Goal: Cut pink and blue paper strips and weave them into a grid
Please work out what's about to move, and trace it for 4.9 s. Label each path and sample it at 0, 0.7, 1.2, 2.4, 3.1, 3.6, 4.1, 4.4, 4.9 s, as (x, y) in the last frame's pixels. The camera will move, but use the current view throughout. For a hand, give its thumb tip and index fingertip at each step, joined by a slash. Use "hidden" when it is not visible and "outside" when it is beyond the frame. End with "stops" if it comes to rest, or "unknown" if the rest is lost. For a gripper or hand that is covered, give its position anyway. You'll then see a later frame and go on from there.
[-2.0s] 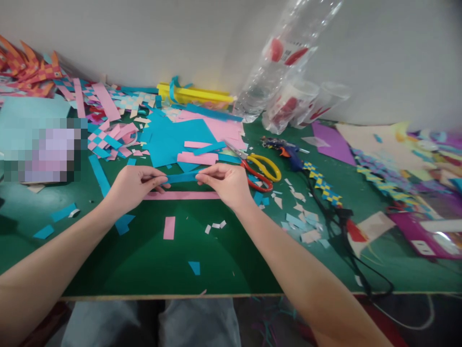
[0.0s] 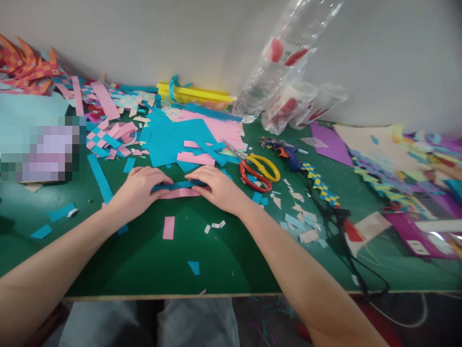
blue paper strip: (179, 185) (199, 147) (182, 180) (181, 181) (181, 180) (180, 178) (180, 176) (181, 174) (207, 149)
left hand: (169, 188)/(171, 186) (164, 170)/(166, 162) (170, 173)/(175, 183) (174, 186)/(179, 174) (171, 178)/(171, 184) (169, 178)/(169, 176) (167, 176)/(167, 175) (167, 175)/(167, 174) (167, 179)/(166, 161)
right hand: (192, 187)/(183, 180) (185, 196)/(176, 178) (187, 187)/(179, 162) (187, 185)/(188, 175) (188, 182)/(189, 175) (191, 181)/(192, 175) (196, 176)/(193, 171) (196, 177)/(193, 172) (223, 152)/(222, 153)

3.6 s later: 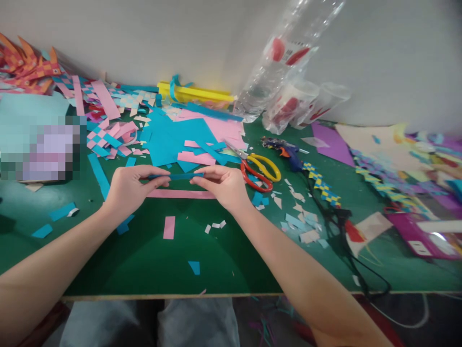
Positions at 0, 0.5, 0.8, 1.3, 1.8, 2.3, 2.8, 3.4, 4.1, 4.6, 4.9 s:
blue paper strip: (180, 177) (181, 175) (182, 174) (207, 150) (203, 164) (213, 154) (210, 156) (211, 152) (186, 184) (164, 161) (157, 165)
long pink paper strip: (180, 194) (180, 194) (180, 194) (180, 194) (177, 199) (152, 196) (122, 198) (145, 175) (159, 187) stops
left hand: (169, 178)/(170, 176) (168, 176)/(167, 175) (167, 174)/(167, 174) (168, 179)/(167, 160) (173, 195)/(173, 195) (143, 184)/(151, 186) (107, 207)/(111, 206) (144, 191)/(140, 179) (190, 182)/(186, 183) (162, 166)/(169, 160) (162, 168)/(164, 160)
right hand: (192, 180)/(192, 175) (196, 176)/(193, 171) (196, 177)/(194, 172) (224, 152)/(223, 153) (222, 161)/(218, 158) (233, 151)/(233, 150) (230, 153)/(227, 151) (231, 153)/(230, 152) (197, 174)/(193, 174) (202, 158)/(202, 158) (204, 162)/(203, 165)

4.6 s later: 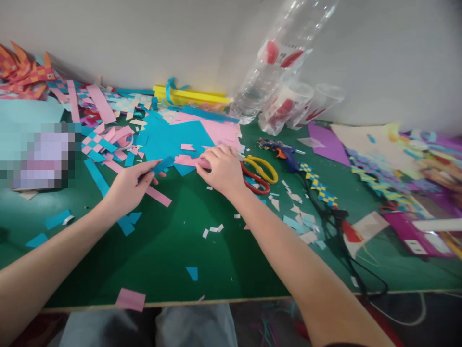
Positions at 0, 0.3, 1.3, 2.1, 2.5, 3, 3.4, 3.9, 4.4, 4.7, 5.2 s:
blue paper strip: (160, 167) (153, 170) (152, 166) (153, 167) (153, 168) (152, 168) (153, 168) (176, 184) (178, 194) (177, 201) (197, 178)
folded pink paper strip: (192, 161) (192, 163) (182, 160) (177, 167) (176, 167) (176, 167) (177, 167) (170, 175) (176, 182) (176, 182) (171, 167)
left hand: (158, 172)/(165, 165) (158, 174)/(160, 166) (156, 166)/(155, 171) (158, 169)/(154, 170) (158, 170)/(156, 171) (156, 168)/(154, 171) (157, 169)/(154, 171) (178, 188)/(179, 186) (178, 191)/(175, 170) (169, 180)/(169, 185) (161, 173)/(162, 175)
right hand: (198, 162)/(198, 162) (200, 166)/(200, 169) (195, 170)/(194, 170) (192, 176)/(189, 178) (192, 175)/(189, 177) (192, 175)/(190, 178) (192, 177)/(189, 178) (187, 182)/(184, 182) (184, 186)/(191, 176) (175, 192)/(185, 167) (195, 170)/(195, 169)

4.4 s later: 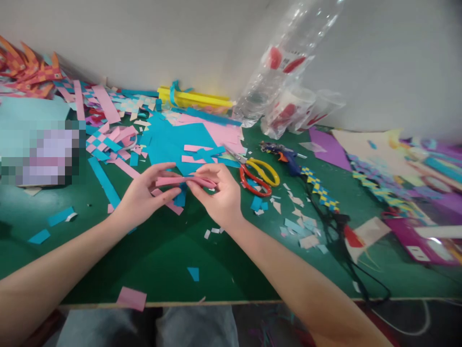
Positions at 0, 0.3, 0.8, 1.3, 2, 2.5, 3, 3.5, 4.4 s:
blue paper strip: (182, 193) (181, 200) (201, 178) (190, 190) (190, 188) (178, 186) (180, 189) (190, 189) (197, 195)
folded pink paper strip: (180, 180) (181, 180) (176, 166) (171, 205) (166, 201) (161, 207) (158, 207) (162, 207) (170, 212)
left hand: (182, 190)/(179, 169) (173, 178)/(173, 184) (166, 171)/(166, 174) (170, 176)/(174, 173) (176, 186)/(176, 187) (180, 191)/(177, 189) (179, 189)/(176, 191) (182, 192)/(179, 195) (179, 191)/(181, 194)
right hand: (188, 185)/(195, 175) (179, 191)/(189, 166) (199, 170)/(199, 169) (184, 187)/(185, 187) (187, 186)/(185, 186) (180, 191)/(177, 195) (183, 187)/(181, 186) (184, 188)/(179, 188) (184, 191)/(179, 188)

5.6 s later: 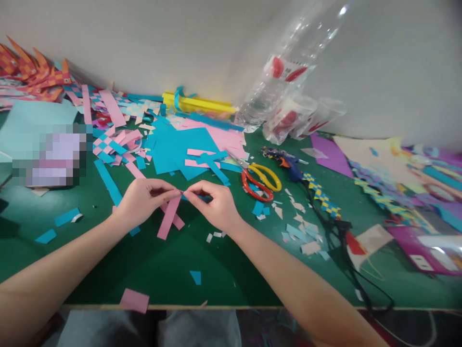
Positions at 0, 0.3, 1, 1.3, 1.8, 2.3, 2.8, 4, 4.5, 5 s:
folded blue paper strip: (217, 170) (217, 170) (214, 168) (203, 161) (183, 196) stops
blue paper strip: (193, 196) (193, 196) (193, 189) (197, 192) (198, 194) (197, 193) (196, 192) (194, 181) stops
folded pink paper strip: (170, 215) (166, 211) (164, 205) (166, 206) (166, 207) (164, 205) (162, 204) (159, 200) stops
folded pink paper strip: (196, 164) (196, 164) (196, 164) (196, 164) (203, 164) (202, 166) (204, 165) (238, 161) (228, 157) (210, 161)
left hand: (181, 192)/(179, 196) (178, 188)/(176, 191) (172, 182)/(172, 184) (175, 185)/(174, 187) (175, 186)/(175, 188) (174, 183)/(174, 185) (172, 181)/(172, 184) (167, 173)/(166, 178) stops
right hand: (185, 193)/(185, 199) (196, 183)/(196, 195) (217, 171)/(221, 174) (210, 167)/(209, 168) (215, 169)/(213, 164) (211, 173)/(210, 174) (218, 169)/(213, 173) (213, 166)/(207, 166) (229, 151)/(214, 177) (206, 168)/(199, 175)

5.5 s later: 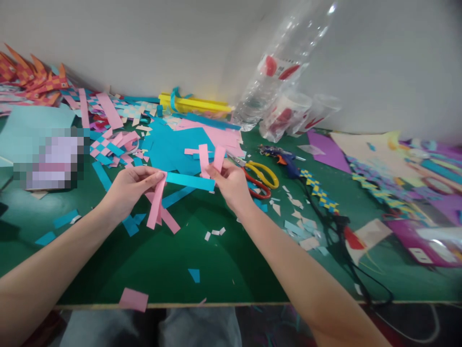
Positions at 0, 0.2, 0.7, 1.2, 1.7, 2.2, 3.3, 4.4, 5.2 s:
blue paper strip: (191, 180) (190, 180) (190, 179) (188, 179) (185, 175) (179, 165) (183, 177) (187, 182) (182, 172)
folded pink paper strip: (156, 200) (156, 201) (155, 200) (154, 200) (153, 196) (145, 192) (152, 197) (153, 201) (151, 202)
folded pink paper strip: (211, 164) (211, 164) (217, 164) (232, 159) (222, 165) (230, 150) (212, 171) (218, 181) (193, 195)
left hand: (164, 174)/(163, 178) (164, 174)/(163, 179) (164, 173)/(163, 178) (162, 171)/(162, 177) (161, 170)/(160, 175) (154, 163)/(152, 171) (160, 171)/(160, 175) (164, 174)/(162, 180) (164, 173)/(161, 180)
right hand: (204, 166)/(207, 172) (202, 170)/(209, 175) (203, 168)/(208, 180) (207, 164)/(201, 165) (205, 168)/(207, 162) (219, 155)/(213, 157) (209, 166)/(201, 170) (195, 186)/(189, 179) (195, 182)/(203, 181)

